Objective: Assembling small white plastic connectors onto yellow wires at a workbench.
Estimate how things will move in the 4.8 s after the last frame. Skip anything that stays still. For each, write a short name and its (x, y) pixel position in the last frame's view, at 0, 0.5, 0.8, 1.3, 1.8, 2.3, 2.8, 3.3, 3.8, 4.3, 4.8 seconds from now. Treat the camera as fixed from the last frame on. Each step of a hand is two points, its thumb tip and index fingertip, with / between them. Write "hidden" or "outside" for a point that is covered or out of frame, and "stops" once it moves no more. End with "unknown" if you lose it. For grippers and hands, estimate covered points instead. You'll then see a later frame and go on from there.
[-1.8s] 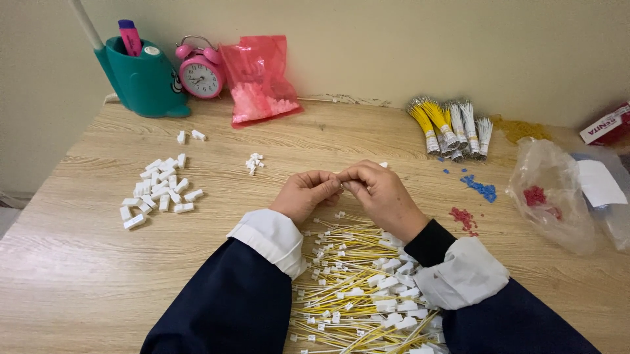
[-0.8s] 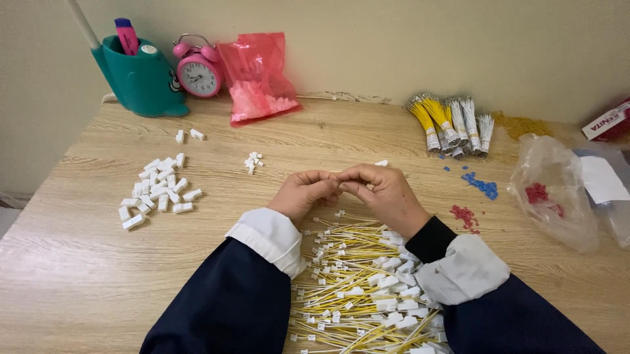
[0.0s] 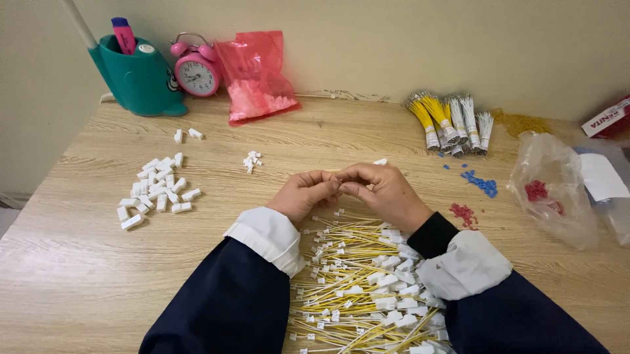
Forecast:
left hand: (338, 186)/(339, 186) (337, 184)/(338, 185) (333, 176)/(333, 169) (335, 180)/(333, 168) (335, 181)/(332, 168) (334, 181)/(330, 169) (334, 180)/(330, 168) (335, 183)/(330, 170) (335, 183)/(330, 167) (339, 186)/(332, 167) (332, 177)/(323, 162)
right hand: (340, 186)/(333, 178) (341, 184)/(335, 180) (341, 183)/(336, 178) (343, 182)/(337, 179) (342, 183)/(338, 178) (341, 183)/(338, 180) (341, 183)/(339, 179) (339, 184)/(335, 179) (348, 186)/(345, 179) (348, 191)/(347, 184) (359, 218)/(363, 214)

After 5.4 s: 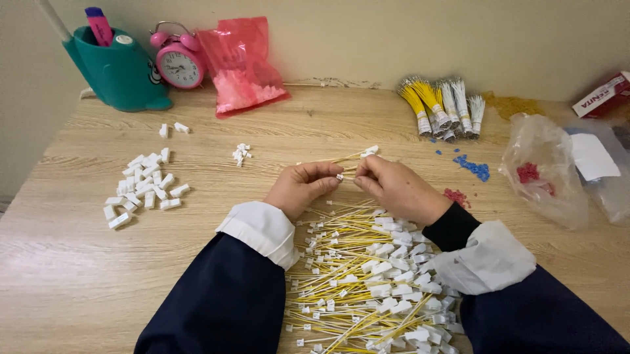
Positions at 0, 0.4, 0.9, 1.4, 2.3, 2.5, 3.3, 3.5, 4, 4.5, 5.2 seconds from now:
left hand: (339, 184)/(340, 171) (334, 181)/(336, 173) (331, 177)/(332, 174) (333, 176)/(330, 171) (334, 177)/(332, 170) (332, 177)/(331, 170) (333, 176)/(333, 169) (332, 174)/(328, 162) (334, 175)/(330, 162) (334, 176)/(331, 162) (327, 172)/(325, 160)
right hand: (360, 184)/(361, 181) (363, 194)/(360, 182) (421, 177)/(421, 166) (465, 225)/(463, 217) (377, 179)/(371, 162) (348, 176)/(343, 170) (347, 177)/(344, 170) (345, 180)/(335, 162) (342, 177)/(332, 155) (341, 177)/(328, 156) (338, 175)/(325, 153)

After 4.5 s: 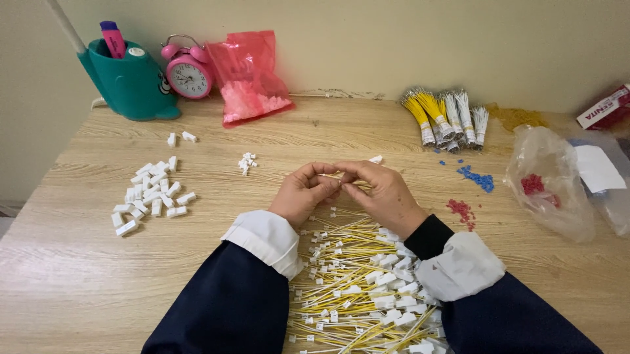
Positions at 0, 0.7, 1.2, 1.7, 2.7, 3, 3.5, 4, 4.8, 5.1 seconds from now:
right hand: (345, 186)/(332, 165) (342, 184)/(329, 162) (344, 184)/(329, 164) (345, 186)/(332, 165) (346, 185)/(339, 178) (344, 185)/(335, 182) (344, 186)/(337, 182) (344, 185)/(339, 180) (344, 185)/(340, 182) (349, 191)/(344, 185)

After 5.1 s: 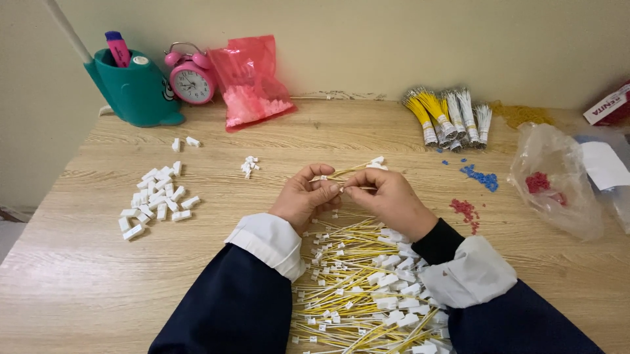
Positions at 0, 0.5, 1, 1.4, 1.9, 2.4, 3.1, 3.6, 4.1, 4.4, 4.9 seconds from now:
yellow wire with white connectors: hidden (360, 215) (358, 215) (365, 192) (366, 190) stops
left hand: (337, 189)/(331, 173) (336, 188)/(327, 169) (331, 179)/(323, 165) (337, 180)/(347, 181) (344, 192)/(344, 185) (339, 189)/(337, 180) stops
right hand: (350, 193)/(345, 187) (343, 189)/(342, 183) (351, 220)/(359, 216) (359, 198)/(361, 194) (360, 191)/(363, 192) (473, 230)/(471, 223) (470, 223)/(462, 219) (460, 229)/(461, 223) (473, 217)/(471, 220) (461, 223)/(460, 220) (459, 203)/(461, 207)

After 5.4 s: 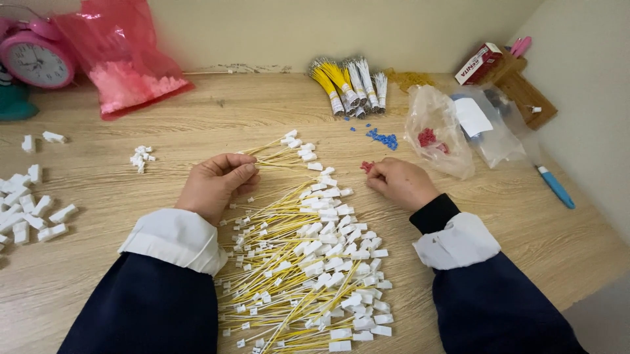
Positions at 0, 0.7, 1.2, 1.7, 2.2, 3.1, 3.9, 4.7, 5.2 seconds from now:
bunch of yellow wires with white connectors: (274, 153) (272, 154) (273, 153) (251, 153) (256, 151) stops
yellow wire with white connectors: (286, 166) (285, 166) (286, 166) (276, 158) (281, 160) (277, 163) (276, 173) (276, 168) (275, 165)
right hand: (367, 180)/(370, 181) (361, 181)/(365, 175) (356, 174)/(363, 174) (256, 152)/(256, 155) (256, 161)/(256, 160) (250, 161)/(244, 158) (253, 160)/(248, 156) (254, 161)/(248, 154) (248, 157)/(244, 154)

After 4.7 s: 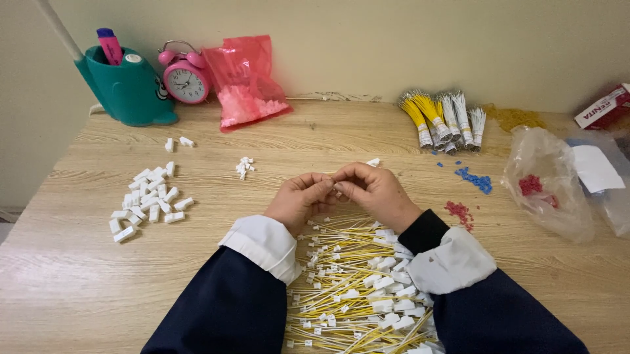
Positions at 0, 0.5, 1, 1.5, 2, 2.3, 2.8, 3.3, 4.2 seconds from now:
left hand: (332, 185)/(333, 186) (329, 182)/(330, 183) (330, 182)/(331, 184) (329, 181)/(331, 182) (332, 185)/(333, 185) (334, 186)/(337, 182) (329, 185)/(327, 170) (332, 188)/(328, 172) (336, 194)/(331, 176)
right hand: (337, 185)/(333, 178) (335, 181)/(331, 178) (339, 182)/(335, 179) (341, 184)/(336, 178) (334, 183)/(331, 180) (338, 183)/(335, 177) (342, 188)/(340, 182) (339, 188)/(337, 183) (345, 196)/(342, 191)

